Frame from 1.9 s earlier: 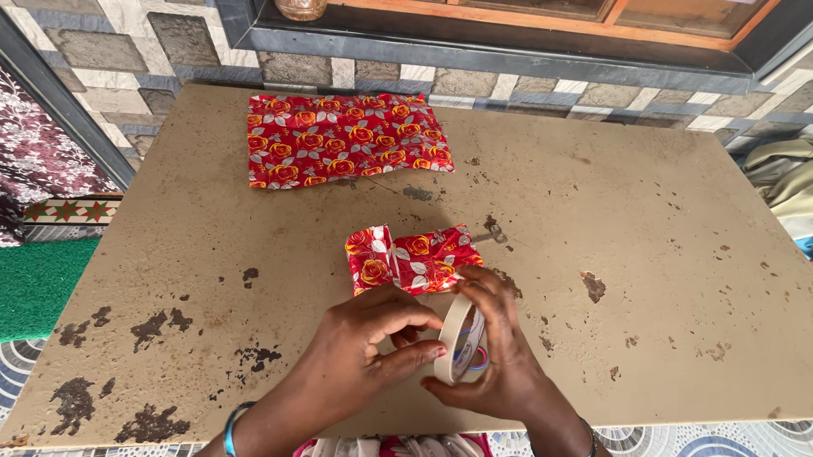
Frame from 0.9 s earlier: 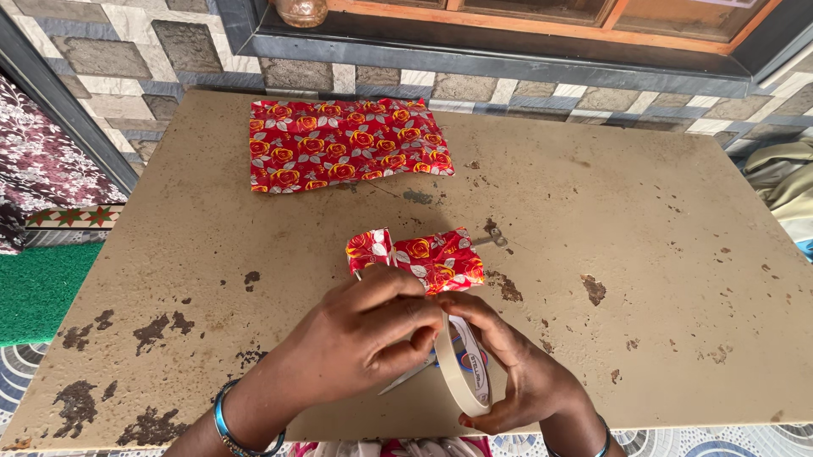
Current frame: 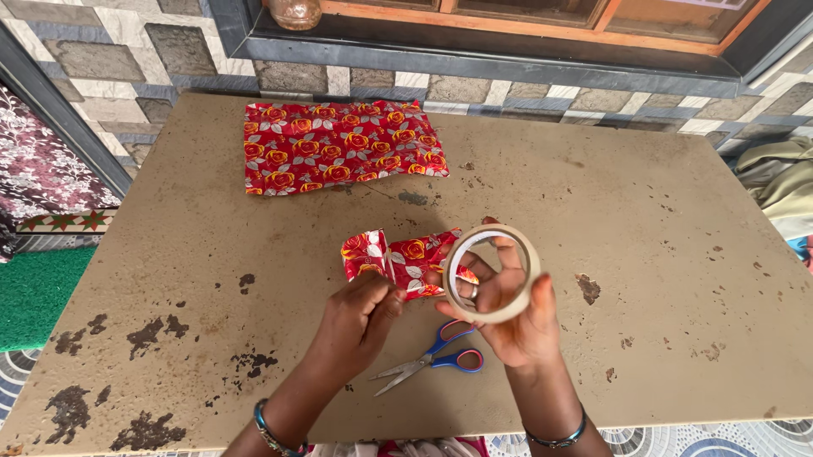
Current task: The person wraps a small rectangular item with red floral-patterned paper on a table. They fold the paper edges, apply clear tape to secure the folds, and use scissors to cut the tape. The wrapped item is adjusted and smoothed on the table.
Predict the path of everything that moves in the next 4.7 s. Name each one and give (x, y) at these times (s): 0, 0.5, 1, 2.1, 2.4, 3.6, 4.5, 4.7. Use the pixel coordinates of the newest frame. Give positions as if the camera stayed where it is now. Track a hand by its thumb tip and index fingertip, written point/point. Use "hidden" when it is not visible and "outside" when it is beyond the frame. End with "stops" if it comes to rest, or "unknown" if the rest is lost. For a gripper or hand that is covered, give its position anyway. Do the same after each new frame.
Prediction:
roll of clear tape: (490, 273) (478, 263) (474, 274) (475, 271) (476, 268) (441, 271) (430, 268) (433, 270)
left hand: (402, 293)/(399, 301) (428, 308)/(419, 291) (458, 312)/(452, 287) (365, 272)/(361, 258) (314, 278)/(312, 260) (368, 263)/(350, 277) (437, 309)/(437, 286) (440, 319)/(444, 301)
right hand: (551, 277)/(486, 228) (549, 252)/(464, 238) (554, 262)/(459, 248) (547, 249)/(442, 260) (550, 264)/(472, 241) (443, 303)/(457, 221) (464, 261)/(436, 228) (467, 259)/(433, 226)

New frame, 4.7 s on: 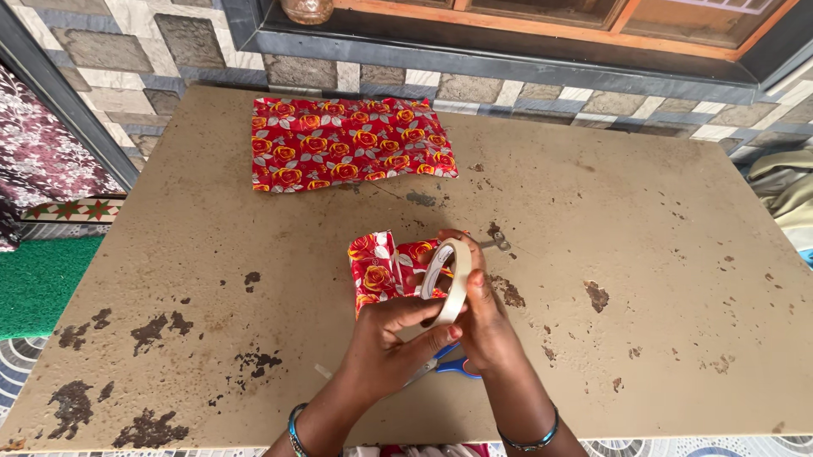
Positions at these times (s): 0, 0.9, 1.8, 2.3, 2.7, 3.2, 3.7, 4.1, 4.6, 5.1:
roll of clear tape: (446, 282) (448, 293) (452, 296) (447, 290) (449, 306) (455, 311) (457, 307) (455, 316) (464, 313) (481, 326)
left hand: (452, 333)/(456, 313) (451, 335)/(466, 324) (428, 340)/(466, 317) (432, 334)/(459, 313) (444, 334)/(469, 299) (448, 325)/(470, 304) (451, 349)/(469, 302) (442, 329)/(470, 313) (455, 372)/(474, 313) (450, 347)/(475, 338)
right hand: (482, 273)/(445, 235) (473, 285)/(454, 246) (471, 275)/(456, 244) (461, 279)/(458, 245) (472, 272)/(448, 247) (486, 268)/(461, 268) (484, 260)/(446, 275) (495, 266)/(463, 288) (493, 251)/(464, 284) (502, 300)/(495, 307)

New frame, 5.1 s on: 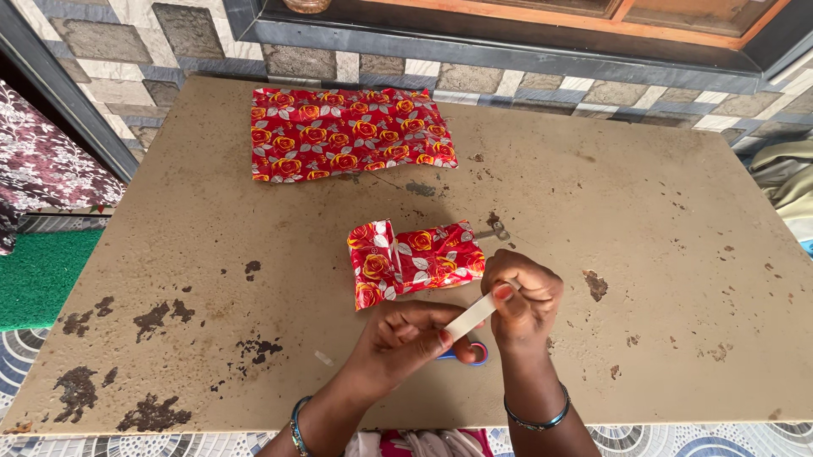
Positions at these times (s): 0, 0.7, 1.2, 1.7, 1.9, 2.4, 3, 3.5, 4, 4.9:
roll of clear tape: (480, 311) (478, 308) (489, 302) (503, 318) (501, 316) (501, 310) (493, 321) (503, 317) (490, 317) (491, 316)
left hand: (449, 332)/(473, 322) (441, 333)/(453, 312) (444, 328)/(446, 300) (454, 340)/(454, 318) (452, 336)/(451, 319) (458, 327)/(452, 309) (446, 331)/(437, 321) (458, 331)/(452, 311) (432, 314)/(434, 308) (431, 308)/(434, 299)
right hand: (501, 284)/(494, 292) (489, 277)/(495, 286) (513, 284)/(511, 292) (537, 323)/(526, 309) (530, 319)/(525, 307) (543, 316)/(531, 305) (517, 338)/(524, 319) (537, 336)/(533, 318) (531, 330)/(519, 314) (527, 330)/(518, 320)

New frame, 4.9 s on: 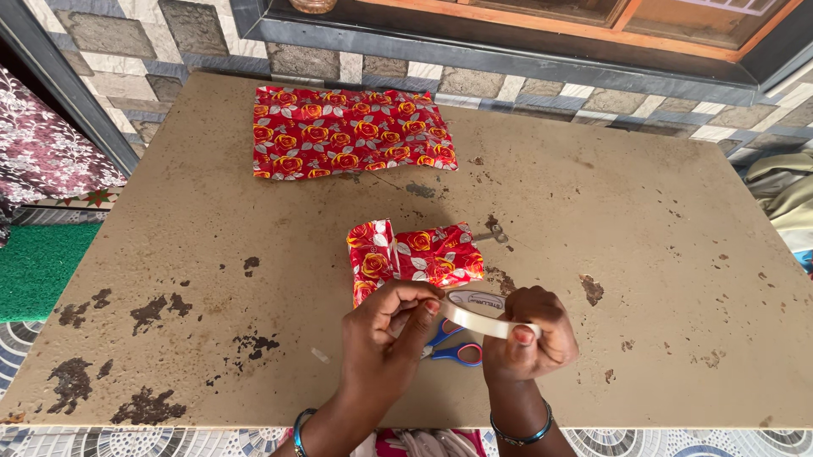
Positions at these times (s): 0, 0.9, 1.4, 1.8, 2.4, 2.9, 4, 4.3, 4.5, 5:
roll of clear tape: (490, 315) (491, 286) (480, 308) (482, 301) (508, 287) (518, 276) (508, 278) (523, 298) (520, 312) (523, 289)
left hand: (431, 306)/(434, 297) (411, 327)/(410, 276) (427, 325)/(424, 314) (438, 336)/(428, 331) (456, 360)/(455, 346) (455, 374)/(458, 358) (431, 325)/(420, 310) (433, 340)/(429, 326) (438, 334)/(438, 325) (472, 311)/(470, 305)
right hand: (526, 328)/(516, 320) (537, 253)/(511, 268) (510, 269)/(487, 282) (515, 265)/(491, 277) (548, 257)/(528, 271) (546, 260)/(530, 265) (549, 268)/(523, 265) (564, 294)/(542, 290) (552, 308)/(539, 310) (537, 273)/(548, 268)

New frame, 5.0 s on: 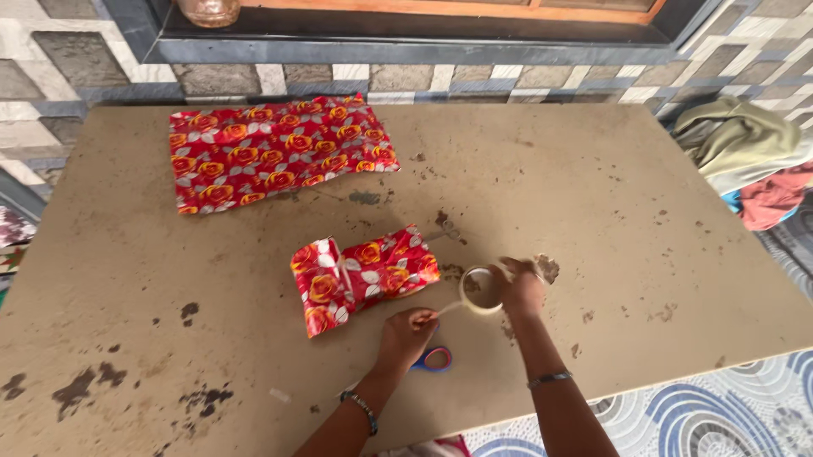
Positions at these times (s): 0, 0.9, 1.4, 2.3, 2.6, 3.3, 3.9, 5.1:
small metal scissors: (441, 234) (456, 230) (465, 324) (466, 331) (463, 325) (465, 326) (471, 325) (466, 336)
cut strip of clear tape: hidden hidden hidden hidden hidden hidden (443, 310) (415, 322)
left hand: (435, 321)/(433, 314) (431, 317)/(435, 315) (448, 305)/(442, 308) (435, 293)/(435, 296) (435, 298)/(434, 299) (432, 302)/(430, 302) (433, 307)/(432, 307) (396, 312)/(403, 316)
right hand: (494, 269)/(505, 261) (466, 250)/(473, 245) (464, 341)/(462, 343) (474, 339)/(471, 347) (473, 329)/(467, 336) (473, 328)/(470, 340) (474, 326)/(473, 336) (465, 315)/(463, 291)

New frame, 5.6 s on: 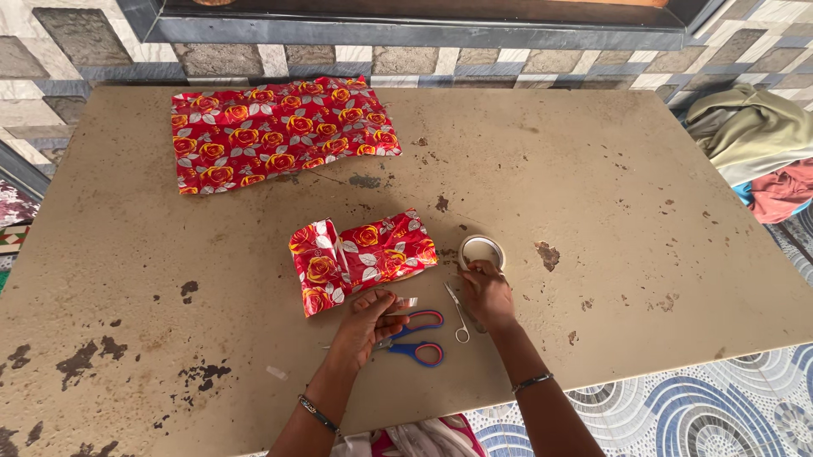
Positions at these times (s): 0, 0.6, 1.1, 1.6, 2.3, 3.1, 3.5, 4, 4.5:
cut strip of clear tape: (408, 302) (406, 302) (389, 322) (374, 314) (316, 243) (338, 245) (340, 246) stops
left hand: (390, 293)/(395, 300) (390, 293)/(396, 300) (380, 318)/(382, 320) (358, 317)/(362, 313) (285, 252)/(287, 243) (320, 279)/(324, 250) stops
right hand: (468, 283)/(463, 275) (476, 278)/(475, 269) (402, 324)/(396, 317) (389, 314)/(387, 311) (342, 238)/(343, 241) (348, 241)/(354, 245) (350, 242)/(359, 247) (346, 248)/(357, 242) (349, 249)/(383, 218)

